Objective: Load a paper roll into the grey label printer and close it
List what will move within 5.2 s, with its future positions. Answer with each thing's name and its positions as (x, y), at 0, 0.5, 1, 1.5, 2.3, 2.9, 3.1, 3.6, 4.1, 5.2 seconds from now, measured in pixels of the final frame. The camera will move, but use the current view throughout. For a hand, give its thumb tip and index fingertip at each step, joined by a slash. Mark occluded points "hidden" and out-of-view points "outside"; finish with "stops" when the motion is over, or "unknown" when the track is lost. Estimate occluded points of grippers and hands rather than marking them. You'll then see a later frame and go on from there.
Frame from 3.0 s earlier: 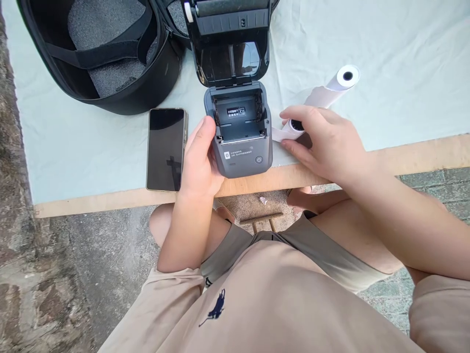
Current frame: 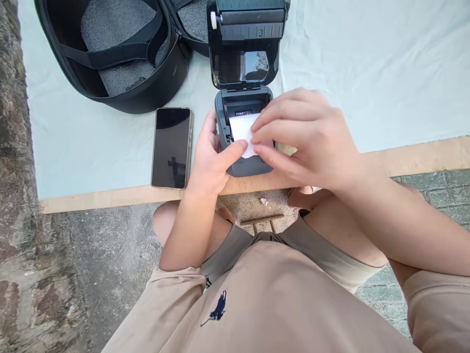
grey label printer: (246, 124) (249, 124) (252, 125) (250, 122) (250, 135) (248, 135) (248, 132) (248, 131) (247, 127) (247, 127)
thick white paper roll: (245, 131) (248, 133) (253, 135) (253, 134) (254, 167) (253, 165) (254, 163) (252, 162) (249, 133) hidden
left hand: (252, 137)/(240, 112) (253, 139)/(235, 104) (254, 148)/(233, 103) (256, 150)/(236, 104) (242, 128)/(244, 118) (221, 114)/(240, 112) (204, 115)/(231, 116) (210, 111)/(233, 110) (217, 117)/(238, 108) (220, 117)/(241, 116)
right hand: (255, 141)/(255, 147) (258, 135)/(261, 149) (275, 129)/(267, 118) (281, 103)/(269, 79) (260, 142)/(258, 121) (267, 126)/(257, 107) (264, 133)/(255, 109) (260, 150)/(246, 105) (284, 42)/(265, 62) unknown

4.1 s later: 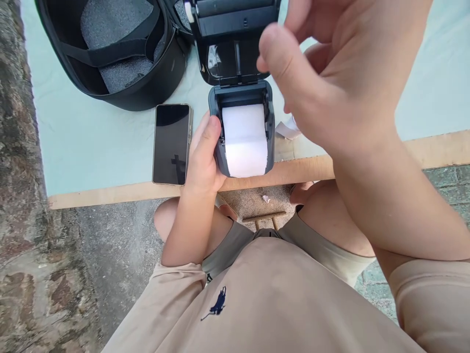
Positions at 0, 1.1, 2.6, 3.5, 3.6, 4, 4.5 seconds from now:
thick white paper roll: (245, 127) hidden (342, 79) stops
thin paper roll with black core: (289, 126) (289, 126) (287, 122) hidden (247, 107) (230, 119) (229, 117)
left hand: (211, 112)/(234, 102) (215, 112)/(236, 111) (216, 109)/(235, 104) (219, 112)/(233, 105) (218, 111)/(231, 105) (220, 115)/(229, 105) (222, 115)/(232, 103)

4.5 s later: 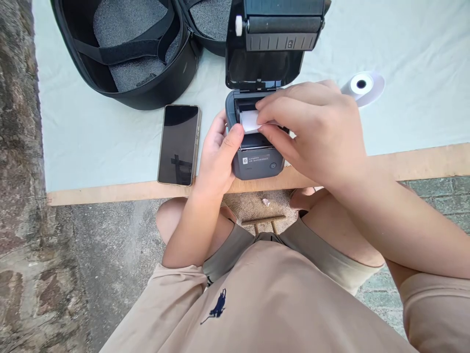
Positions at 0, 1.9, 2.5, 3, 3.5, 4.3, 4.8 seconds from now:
grey label printer: (256, 125) (256, 130) (260, 136) (259, 132) (260, 133) (259, 125) (260, 126)
thin paper roll with black core: (251, 121) (263, 158) (262, 168) (262, 164) (261, 166) (262, 127) (261, 130)
left hand: (238, 118)/(246, 106) (263, 148)/(236, 99) (249, 125)/(254, 117) (206, 115)/(242, 115) (214, 109)/(247, 116) (235, 115)/(250, 119) (239, 116)/(254, 119)
right hand: (263, 118)/(263, 131) (267, 125)/(268, 86) (265, 151)/(266, 96) (276, 127)/(268, 89) (273, 158)/(261, 86) (321, 43)/(354, 60) (275, 131)/(264, 120)

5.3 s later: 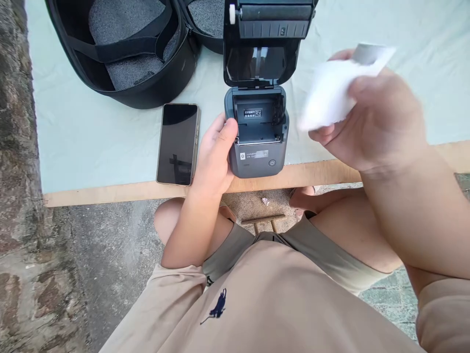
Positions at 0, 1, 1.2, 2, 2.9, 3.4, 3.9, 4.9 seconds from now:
thick white paper roll: (358, 89) (358, 89) (358, 89) hidden (261, 124) (252, 122) (255, 129) (263, 137)
thin paper roll with black core: (347, 86) (304, 119) stops
left hand: (233, 115)/(253, 117) (232, 111)/(252, 113) (236, 112)/(253, 113) (238, 111)/(254, 110) (238, 114)/(248, 117) (239, 114)/(251, 116) (261, 141)/(241, 104) (267, 150)/(245, 105)
right hand: (349, 78)/(330, 72) (306, 142)/(320, 81) (343, 105)/(375, 37) unknown

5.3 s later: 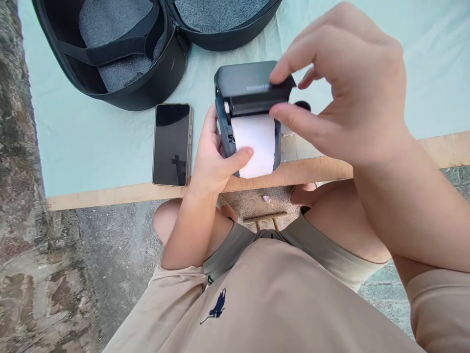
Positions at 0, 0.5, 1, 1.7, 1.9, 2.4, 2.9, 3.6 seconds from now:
grey label printer: (250, 122) (251, 128) (251, 134) (253, 133) (253, 132) (254, 131) (253, 124) (251, 125)
thick white paper roll: (253, 136) (257, 158) (254, 168) (255, 167) (256, 166) (254, 159) (254, 131) hidden
left hand: (256, 152)/(233, 104) (258, 155)/(237, 108) (239, 127)/(244, 114) (209, 112)/(238, 116) (210, 111)/(236, 117) (209, 110)/(237, 112) (226, 113)/(245, 110) (225, 113)/(247, 113)
right hand: (275, 110)/(269, 89) (272, 124)/(263, 99) (269, 141)/(249, 109) (274, 131)/(259, 104) (269, 144)/(253, 103) (268, 145)/(259, 88) (279, 113)/(270, 103) unknown

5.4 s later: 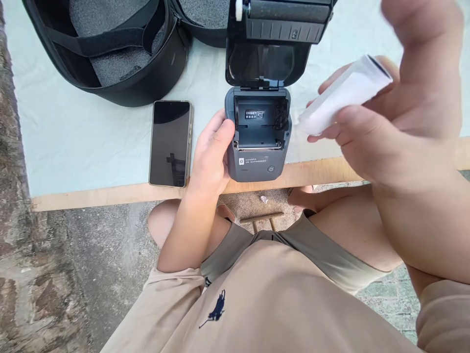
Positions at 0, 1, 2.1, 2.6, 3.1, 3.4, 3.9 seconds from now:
thin paper roll with black core: hidden (255, 130) (248, 137) (260, 139) (267, 143) (261, 146) (261, 167)
left hand: (230, 113)/(252, 111) (230, 120)/(250, 119) (234, 121)/(243, 107) (259, 147)/(248, 111) (264, 151)/(252, 109) (260, 151)/(248, 108) (261, 153)/(249, 112)

